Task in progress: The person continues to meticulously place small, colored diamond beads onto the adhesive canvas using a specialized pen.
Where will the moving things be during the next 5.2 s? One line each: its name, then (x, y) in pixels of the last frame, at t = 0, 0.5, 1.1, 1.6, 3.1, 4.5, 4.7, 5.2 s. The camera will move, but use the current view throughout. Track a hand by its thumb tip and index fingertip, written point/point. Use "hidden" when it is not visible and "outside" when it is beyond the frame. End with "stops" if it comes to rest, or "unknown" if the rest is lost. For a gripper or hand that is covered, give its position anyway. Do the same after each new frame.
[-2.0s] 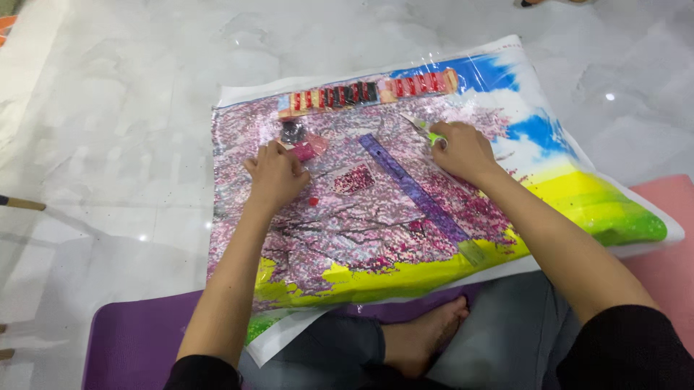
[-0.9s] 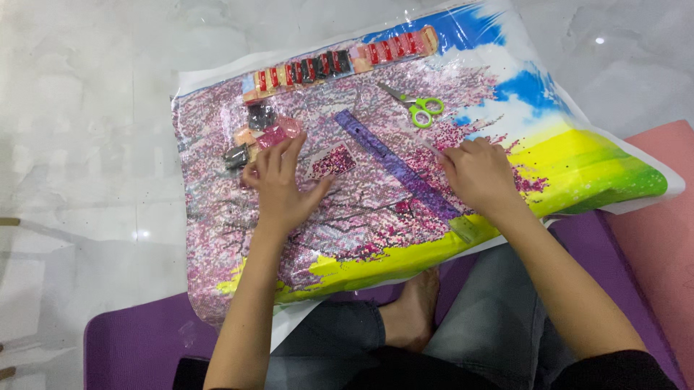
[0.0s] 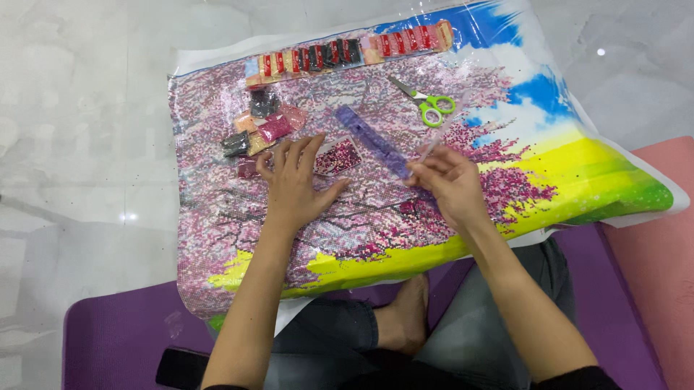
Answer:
translucent white applicator pen: (430, 147) (436, 153) (457, 147) (461, 152) (293, 174) (313, 176) (315, 178) (476, 140)
left hand: (349, 181)/(321, 135) (297, 169)/(282, 143) (330, 207)/(323, 190) (308, 202)/(279, 182) (252, 208)/(254, 185) (258, 205)/(260, 182) (257, 204)/(260, 182) (278, 198)/(271, 179)
right hand: (413, 167)/(418, 148) (412, 164)/(423, 153) (418, 162)/(423, 157) (424, 157)/(421, 160) (282, 180)/(288, 190) (294, 165)/(304, 178) (304, 166)/(311, 179) (452, 142)/(441, 146)

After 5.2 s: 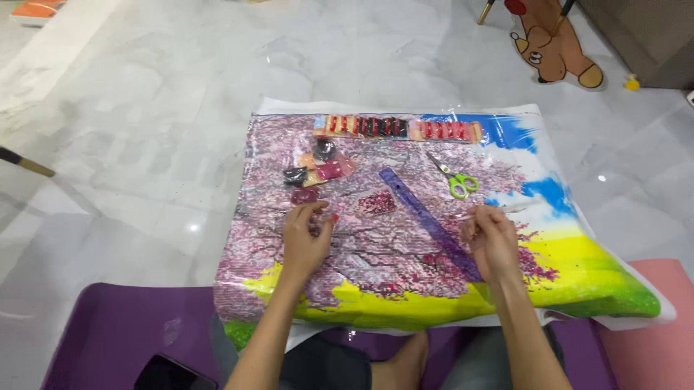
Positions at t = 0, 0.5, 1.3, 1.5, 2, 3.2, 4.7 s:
translucent white applicator pen: (501, 210) (492, 218) (492, 228) (490, 241) (474, 267) (478, 246) (431, 227)
small tray of pink beads: (375, 203) (380, 202) (394, 225) (394, 226) (393, 223) (402, 229) (388, 238)
left hand: (329, 222)/(328, 205) (386, 223)/(372, 184) (400, 249)/(391, 213) (398, 247)/(390, 210) (396, 243)/(390, 206) (405, 249)/(400, 213) (401, 249)/(393, 219)
right hand: (481, 208)/(471, 210) (469, 219)/(463, 221) (461, 221)/(451, 225) (461, 222)/(451, 224) (454, 243)/(442, 245) (462, 224)/(449, 204) (405, 223)/(399, 233)

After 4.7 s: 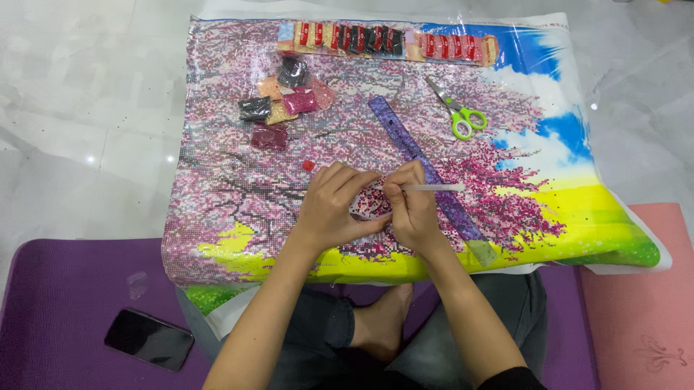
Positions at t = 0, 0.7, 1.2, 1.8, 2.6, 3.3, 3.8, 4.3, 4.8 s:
translucent white applicator pen: (427, 187) (428, 185) (424, 184) (420, 187) (468, 161) (500, 195) (498, 215) (488, 207) (479, 205)
small tray of pink beads: (371, 200) (371, 198) (371, 198) (370, 198) (381, 184) (376, 175) stops
left hand: (388, 214)/(378, 177) (388, 212)/(379, 175) (388, 214)/(380, 175) (387, 214)/(379, 176) (391, 206)/(375, 164) (405, 211)/(408, 205) (427, 243)/(441, 232) (429, 246)/(444, 239) (426, 245)/(440, 238)
right hand: (393, 183)/(386, 194) (393, 181)/(387, 191) (392, 180)/(387, 191) (389, 182)/(384, 192) (478, 148)/(461, 159) (498, 186)/(467, 195) (487, 211)/(457, 220) (474, 204)/(447, 213) (467, 201)/(441, 213)

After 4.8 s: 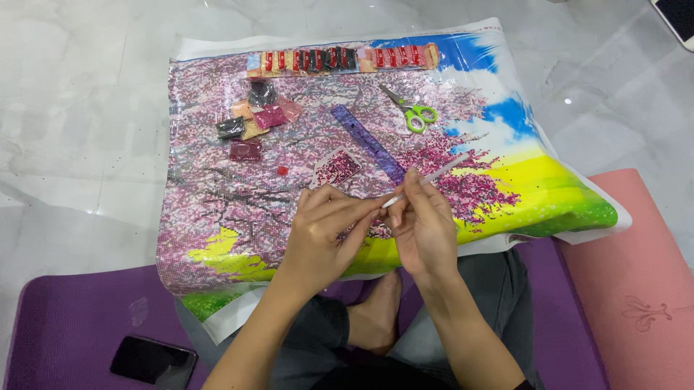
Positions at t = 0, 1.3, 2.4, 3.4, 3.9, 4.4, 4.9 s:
translucent white applicator pen: (427, 180) (444, 171) (442, 172) (443, 175) (444, 183) (438, 240) (436, 249)
small tray of pink beads: (336, 168) (336, 168) (336, 168) (338, 168) (348, 180) (353, 230) (352, 234)
left hand: (373, 211)/(384, 202) (315, 168)/(321, 165) (318, 175)/(320, 169) (351, 196)/(319, 158) (357, 204)/(335, 166) (365, 256)/(348, 210) (367, 254)/(346, 214)
right hand: (416, 178)/(397, 192) (417, 167)/(403, 182) (417, 168)/(403, 183) (418, 171)/(403, 182) (415, 172)/(399, 178) (393, 243)/(380, 242) (385, 248)/(374, 247)

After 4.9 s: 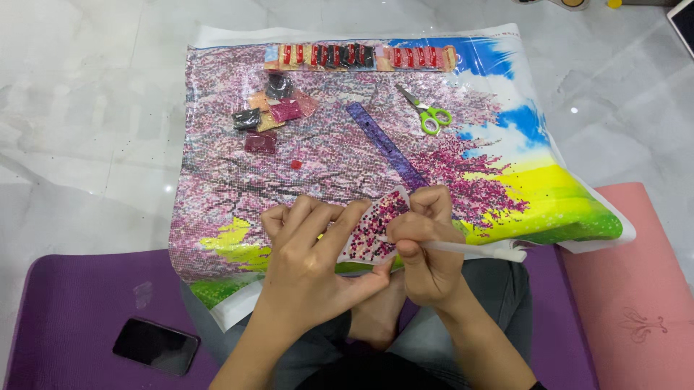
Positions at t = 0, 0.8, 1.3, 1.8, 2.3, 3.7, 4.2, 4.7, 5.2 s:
translucent white applicator pen: (455, 248) (494, 156) (500, 170) (453, 173) (420, 174) (410, 178) (469, 220) (469, 252) (424, 269)
small tray of pink beads: (374, 229) (372, 183) (337, 165) stops
purple ruler: (404, 169) (404, 169) (404, 169) (404, 169) (404, 169) (404, 169) (403, 167) (404, 168) (383, 173)
left hand: (386, 249)/(368, 208) (378, 215)/(365, 168) (345, 184)/(324, 157) (369, 220)/(355, 182) (361, 212)/(351, 183) (358, 210)/(349, 186) (361, 215)/(350, 187) (365, 215)/(363, 184) (383, 211)/(390, 196)
right hand: (406, 244)/(392, 243) (493, 152)/(467, 163) (511, 160)/(492, 168) (444, 168)/(426, 178) (396, 184)/(391, 195) (392, 186)/(388, 195) (438, 215)/(443, 196) (457, 239)/(449, 230) (411, 256)/(403, 248)

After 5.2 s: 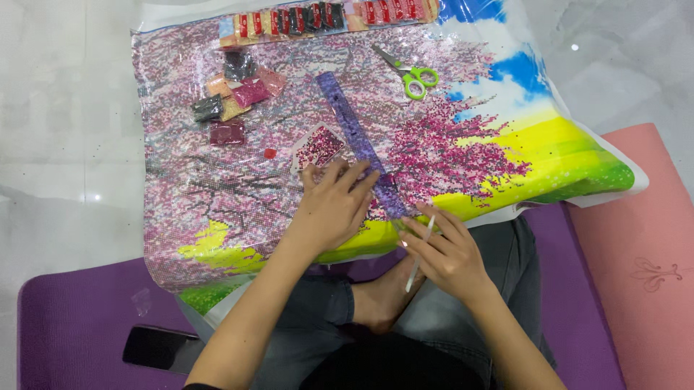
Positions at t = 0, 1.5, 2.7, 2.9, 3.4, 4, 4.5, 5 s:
translucent white applicator pen: (420, 253) (473, 219) (424, 82) (420, 52) (401, 65) (398, 69) (430, 67) (481, 114)
small tray of pink beads: (319, 148) (319, 148) (338, 144) (334, 125) (334, 131) (337, 135) (349, 131) (320, 123)
purple ruler: (364, 152) (396, 143) (331, 77) stops
left hand: (368, 196)/(375, 176) (308, 151)/(301, 160) (354, 160)/(328, 123) (352, 144)/(323, 104) (354, 145)/(324, 110) (359, 148)/(331, 111) (370, 149)/(340, 109) (331, 141)/(311, 111)
right hand: (405, 240)/(395, 234) (455, 211)/(454, 196) (387, 77)/(381, 92) (381, 66)/(370, 81) (356, 81)/(350, 101) (354, 86)/(354, 107) (388, 75)/(378, 96) (506, 90)/(482, 109)

